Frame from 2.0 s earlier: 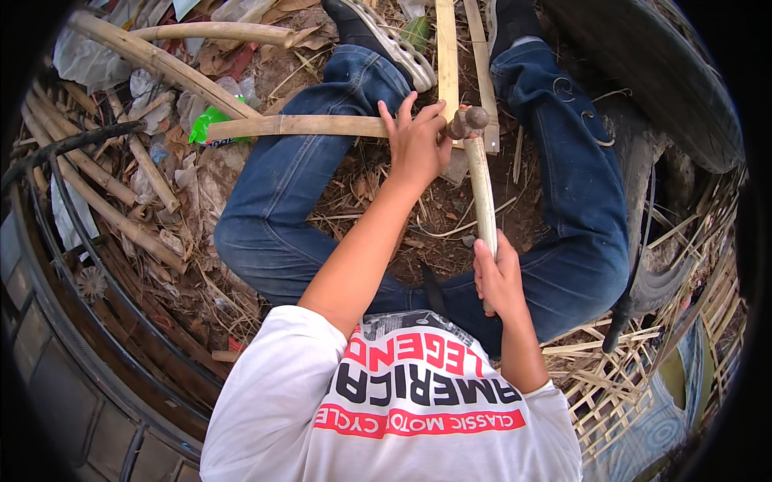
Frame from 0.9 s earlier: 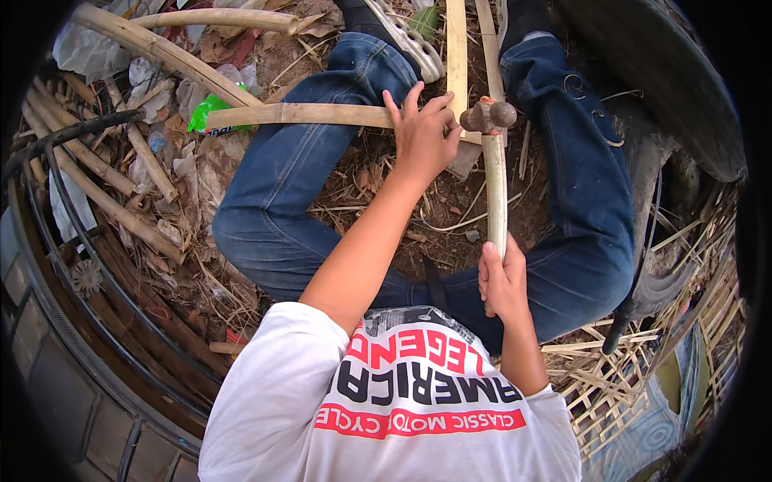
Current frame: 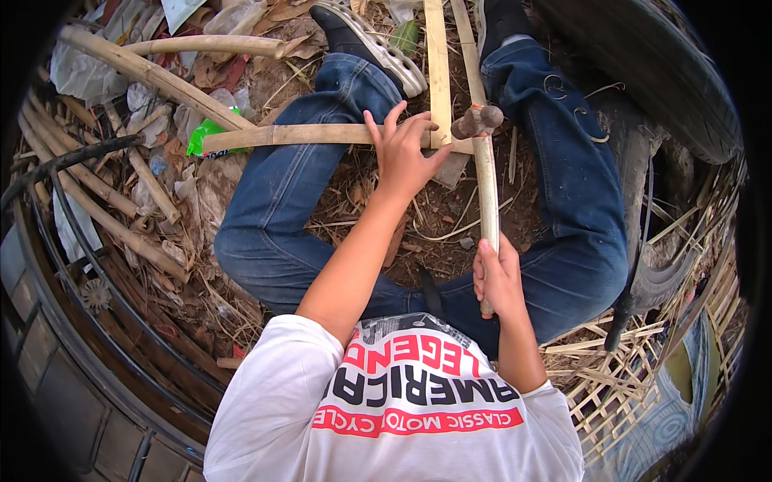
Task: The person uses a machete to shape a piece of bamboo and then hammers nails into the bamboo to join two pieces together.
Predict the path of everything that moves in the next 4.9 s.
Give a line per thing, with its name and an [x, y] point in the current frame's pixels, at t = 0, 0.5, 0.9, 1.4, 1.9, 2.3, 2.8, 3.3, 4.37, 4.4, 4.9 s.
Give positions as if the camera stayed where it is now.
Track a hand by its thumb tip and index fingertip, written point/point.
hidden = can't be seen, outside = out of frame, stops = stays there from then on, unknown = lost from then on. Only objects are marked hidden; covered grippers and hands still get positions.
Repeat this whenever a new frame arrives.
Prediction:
hammer with pale handle: [487, 186] [489, 186] [480, 188] [486, 189] [479, 187] [493, 186] [492, 187] [492, 191] [487, 188] [482, 188] [507, 195]
right hand: [482, 238]/[477, 248] [482, 238]/[478, 249] [478, 242]/[476, 254] [484, 243]/[481, 257] [482, 239]/[481, 255] [487, 241]/[486, 256] [488, 242]/[486, 257] [490, 245]/[486, 261] [486, 238]/[481, 247] [487, 241]/[481, 250] [499, 246]/[493, 261]

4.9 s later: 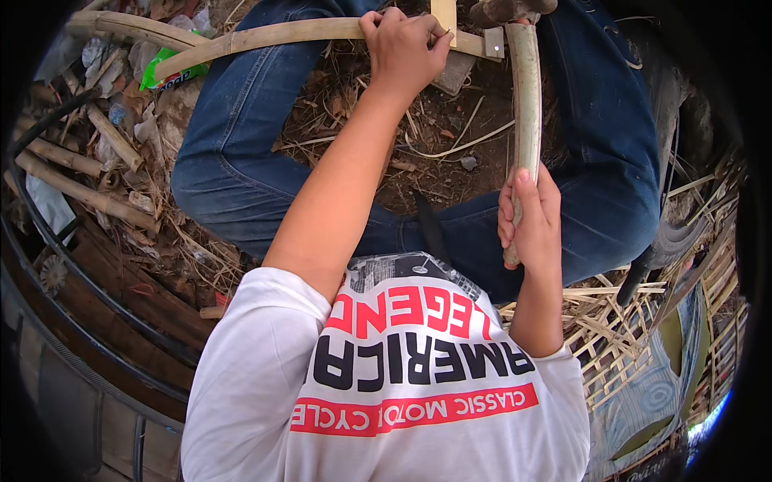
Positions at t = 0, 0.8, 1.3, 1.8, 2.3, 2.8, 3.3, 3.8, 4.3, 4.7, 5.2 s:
hammer with pale handle: [527, 102] [537, 126] [539, 117] [531, 105] [536, 94] [532, 89] [536, 88] [567, 86] [563, 89] [559, 85] [552, 82]
frame of nailed tan bamboo slats: [321, 28] [324, 22] [309, 7] [327, 24] [334, 30] [334, 31] [338, 28] [339, 31] [339, 29] [331, 27] [327, 22]
pale yellow bamboo slat: [444, 11] [431, 19] [437, 4] outside outside outside outside outside outside outside outside
left hand: [445, 42]/[436, 36] [351, 33]/[356, 10] [343, 19]/outside [364, 34]/[378, 12] [414, 78]/[444, 3] [436, 81]/[457, 13] [450, 74]/outside [431, 92]/[462, 31] [441, 86]/[454, 16] [445, 84]/[460, 13] [443, 76]/[451, 7]
right hand: [517, 163]/[507, 183] [525, 153]/[514, 172] [525, 152]/[515, 168] [517, 145]/[509, 161] [522, 136]/[512, 150] [520, 132]/[512, 149] [525, 137]/[514, 155] [553, 142]/[540, 156] [551, 147]/[538, 161] [552, 141]/[539, 157] [547, 137]/[533, 153]

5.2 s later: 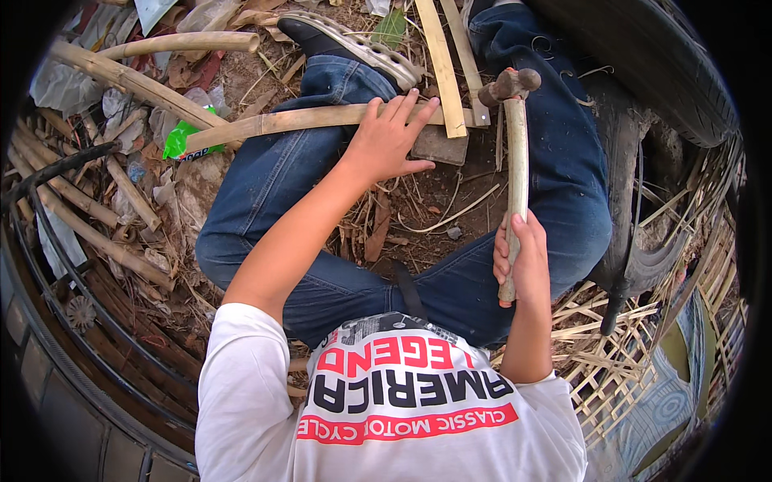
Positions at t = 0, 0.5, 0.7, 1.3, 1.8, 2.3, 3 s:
hammer with pale handle: [517, 161] [520, 166] [519, 165] [518, 166] [515, 167] [495, 175] [486, 175]
frame of nailed tan bamboo slats: [332, 114] [338, 117] [338, 121] [337, 130] stops
left hand: [430, 160]/[434, 98] [456, 140]/[446, 95] [451, 142]/[446, 106] [442, 140]/[442, 110] [436, 139]/[434, 107] [447, 131]/[441, 111] [444, 127]/[439, 124]
right hand: [515, 211]/[505, 225] [514, 218]/[508, 232] [514, 216]/[508, 230] [513, 218]/[507, 231] [511, 220]/[506, 233] [488, 230]/[484, 243] [480, 231]/[477, 245]

